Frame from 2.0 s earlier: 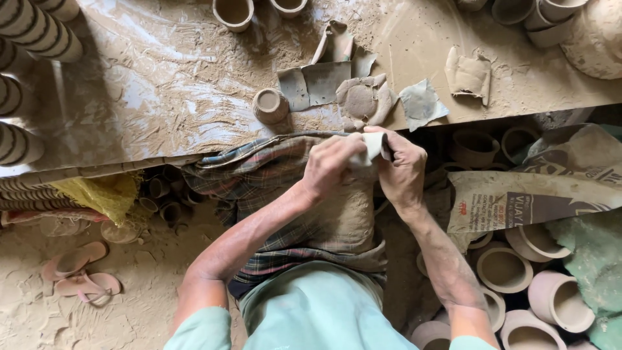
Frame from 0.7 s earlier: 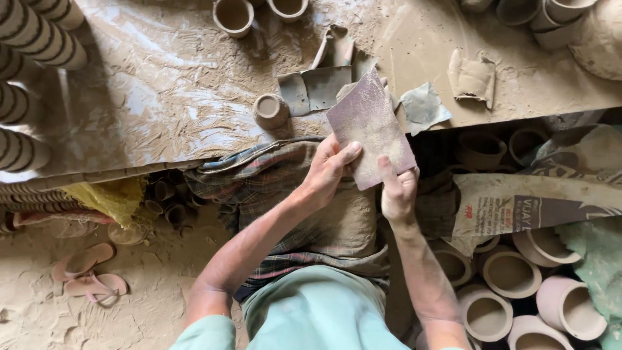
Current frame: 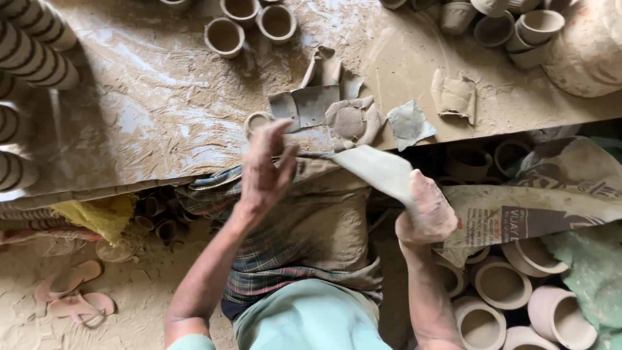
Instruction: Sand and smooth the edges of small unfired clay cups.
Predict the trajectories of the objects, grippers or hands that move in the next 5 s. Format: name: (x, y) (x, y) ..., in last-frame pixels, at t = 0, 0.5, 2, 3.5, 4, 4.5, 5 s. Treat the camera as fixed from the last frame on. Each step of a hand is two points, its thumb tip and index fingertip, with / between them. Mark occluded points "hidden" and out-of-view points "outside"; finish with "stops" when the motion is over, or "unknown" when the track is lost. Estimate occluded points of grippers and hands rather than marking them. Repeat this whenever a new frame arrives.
purple sandpaper sheet: (381, 172) (392, 162) (389, 155) (426, 162) (417, 167) (413, 163) (443, 173)
small ribbed clay cup: (258, 126) (273, 113) (385, 181) (398, 181) (395, 189) (398, 193) (414, 196)
left hand: (296, 146)/(286, 121) (293, 129)/(268, 94) (390, 201)/(380, 158) (395, 209)/(387, 166) (396, 212)/(390, 169) (385, 207)/(403, 176) (410, 207)/(411, 176)
right hand: (407, 194)/(403, 182) (418, 181)/(413, 171) (432, 175)/(394, 152) (428, 184)/(423, 156) (420, 198)/(418, 166) (431, 184)/(397, 175) (449, 209)/(432, 187)

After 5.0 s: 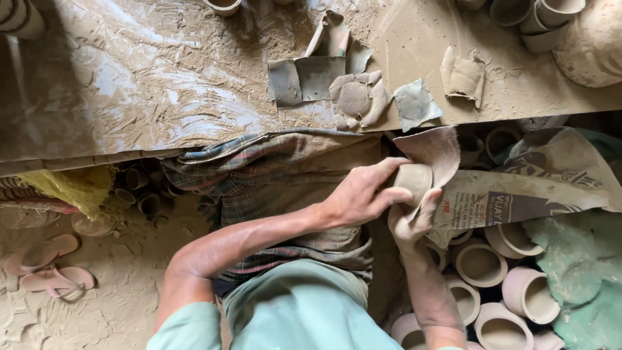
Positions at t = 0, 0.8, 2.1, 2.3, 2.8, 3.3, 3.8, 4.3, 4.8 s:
purple sandpaper sheet: (434, 158) (436, 148) (439, 158) (448, 159) (432, 162) (449, 178) (453, 173) (454, 180) (460, 171)
small ribbed clay cup: (413, 183) (401, 168) (413, 177) (415, 177) (412, 181) (416, 188) (420, 179) (422, 188) (427, 181)
left hand: (406, 193)/(407, 162) (400, 188)/(400, 143) (412, 200)/(415, 157) (414, 197)/(410, 155) (408, 197)/(406, 159) (414, 208)/(404, 163) (408, 197)/(404, 167) (417, 206)/(411, 166) (408, 203)/(426, 166)
right hand: (440, 195)/(423, 172) (465, 171)/(432, 142) (447, 180)/(428, 153) (453, 178)/(430, 150) (442, 184)/(427, 159) (448, 201)/(447, 159) (456, 192)/(464, 147) (443, 209)/(453, 160) (457, 184)/(456, 148)

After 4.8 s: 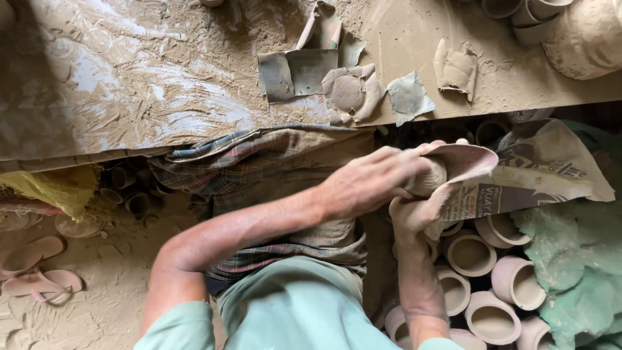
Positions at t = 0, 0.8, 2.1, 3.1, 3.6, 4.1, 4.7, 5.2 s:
purple sandpaper sheet: (461, 165) (457, 163) (460, 165) (446, 160) (457, 170) (467, 171) (454, 156) (434, 166)
small ribbed clay cup: (428, 176) (427, 174) (426, 173) (422, 176) (422, 179) (434, 179) (438, 176) (396, 151)
left hand: (407, 198)/(428, 161) (398, 182)/(428, 164) (421, 191)/(415, 154) (394, 180)/(425, 170) (417, 198)/(421, 157) (409, 201)/(434, 175) (402, 186)/(440, 176) (387, 162)/(397, 135)
right hand: (458, 179)/(457, 141) (458, 186)/(452, 146) (465, 185)/(442, 148) (449, 186)/(432, 155) (447, 196)/(436, 154) (412, 193)/(443, 184) (452, 190)/(425, 170) (448, 178)/(426, 149)

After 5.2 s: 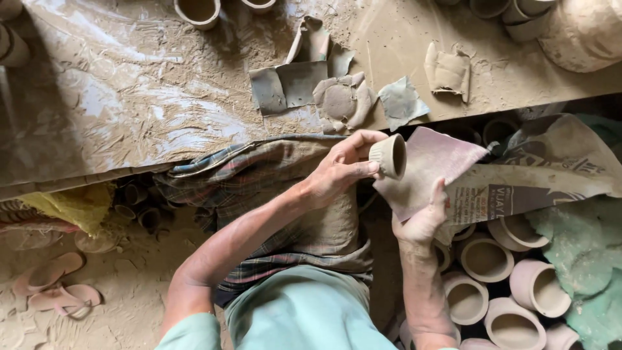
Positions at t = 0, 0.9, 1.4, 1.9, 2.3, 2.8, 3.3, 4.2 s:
purple sandpaper sheet: (430, 169) (434, 182) (433, 182) (426, 182) (427, 180) (422, 172) (417, 169) (432, 167)
small ribbed clay cup: (388, 157) (365, 173) (384, 181) (401, 193) (403, 191) (401, 188) (401, 192) (411, 189)
left hand: (378, 168)/(388, 141) (344, 151)/(371, 184) (380, 194)/(382, 165) (397, 211)/(402, 174) (401, 213)/(404, 172) (402, 191)/(406, 184) (395, 218)/(404, 177) (410, 212)/(410, 174)
right hand: (443, 180)/(422, 152) (462, 190)/(440, 153) (459, 192)/(443, 153) (457, 191)/(425, 157) (444, 195)/(418, 166) (420, 202)/(436, 153) (444, 177)/(396, 167) (453, 185)/(415, 158)

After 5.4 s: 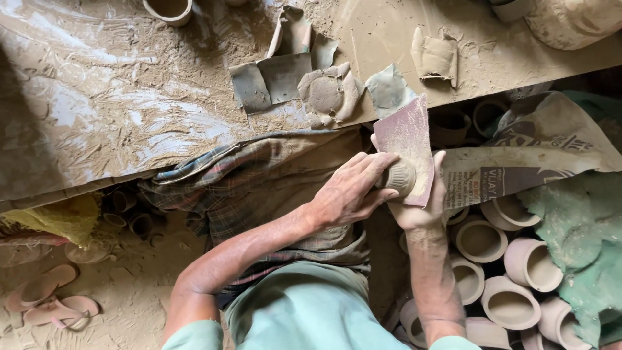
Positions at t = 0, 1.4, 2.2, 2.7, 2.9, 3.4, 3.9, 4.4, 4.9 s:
purple sandpaper sheet: (408, 151) (420, 157) (414, 159) (410, 155) (406, 151) (404, 144) (405, 148) (410, 148) (413, 148)
small ribbed clay cup: (398, 176) (394, 179) (383, 159) (390, 160) (389, 169) (390, 174) (386, 155) (382, 152) (389, 144)
left hand: (397, 196)/(397, 154) (397, 200)/(391, 156) (368, 160)/(378, 171) (383, 175)/(385, 170) (380, 185)/(395, 169) (378, 182)/(390, 176) (381, 164)/(378, 159) (370, 155)/(379, 156) (392, 183)/(403, 170)
right hand: (448, 151)/(394, 136) (443, 179)/(418, 138) (447, 169)/(419, 143) (433, 166)/(409, 142) (429, 165)/(386, 156) (436, 162)/(415, 159) (437, 152)/(408, 128) (428, 164)/(404, 141) (433, 164)/(408, 142)

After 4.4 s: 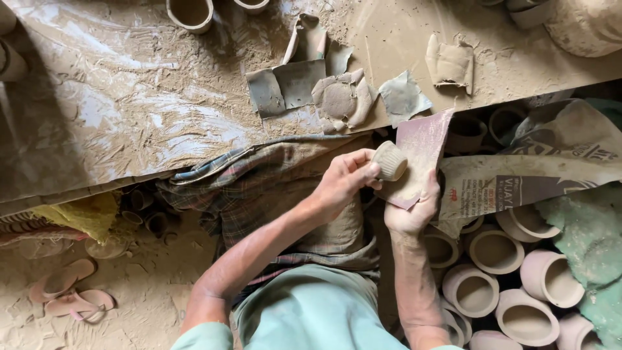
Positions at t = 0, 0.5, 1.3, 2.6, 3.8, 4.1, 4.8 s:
purple sandpaper sheet: (418, 157) (421, 158) (395, 136) (411, 156) (407, 157) (400, 151) (419, 157)
small ribbed clay cup: (389, 161) (396, 154) (380, 175) (392, 192) (385, 172) (382, 166) (370, 165)
left hand: (377, 164)/(386, 165) (399, 193)/(409, 180) (369, 192)/(384, 185) (375, 213)/(392, 202) (378, 194)/(390, 185) (378, 186)/(390, 179) (363, 176)/(373, 173)
right hand: (436, 175)/(413, 151) (441, 174)/(416, 152) (431, 153)/(382, 143) (452, 155)/(406, 132) (435, 172)/(393, 151) (430, 165)/(390, 148) (454, 162)/(423, 136)

